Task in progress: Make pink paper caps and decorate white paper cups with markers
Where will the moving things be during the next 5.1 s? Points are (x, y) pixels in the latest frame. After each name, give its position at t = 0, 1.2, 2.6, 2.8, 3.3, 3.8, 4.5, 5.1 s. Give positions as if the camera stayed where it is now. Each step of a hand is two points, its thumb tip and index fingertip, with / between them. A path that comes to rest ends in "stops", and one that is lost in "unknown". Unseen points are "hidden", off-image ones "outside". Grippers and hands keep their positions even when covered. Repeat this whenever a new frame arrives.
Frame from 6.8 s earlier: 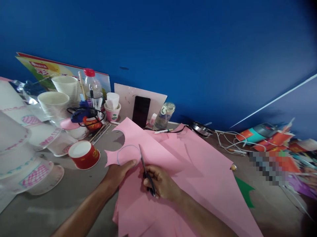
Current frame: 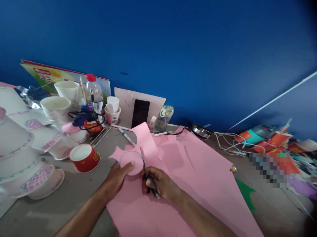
left hand: (135, 162)/(138, 165) (142, 162)/(140, 171) (140, 164)/(138, 168) (139, 164)/(137, 167) stops
right hand: (147, 182)/(142, 178) (142, 176)/(139, 173) (143, 178)/(139, 174) (143, 178)/(140, 175) stops

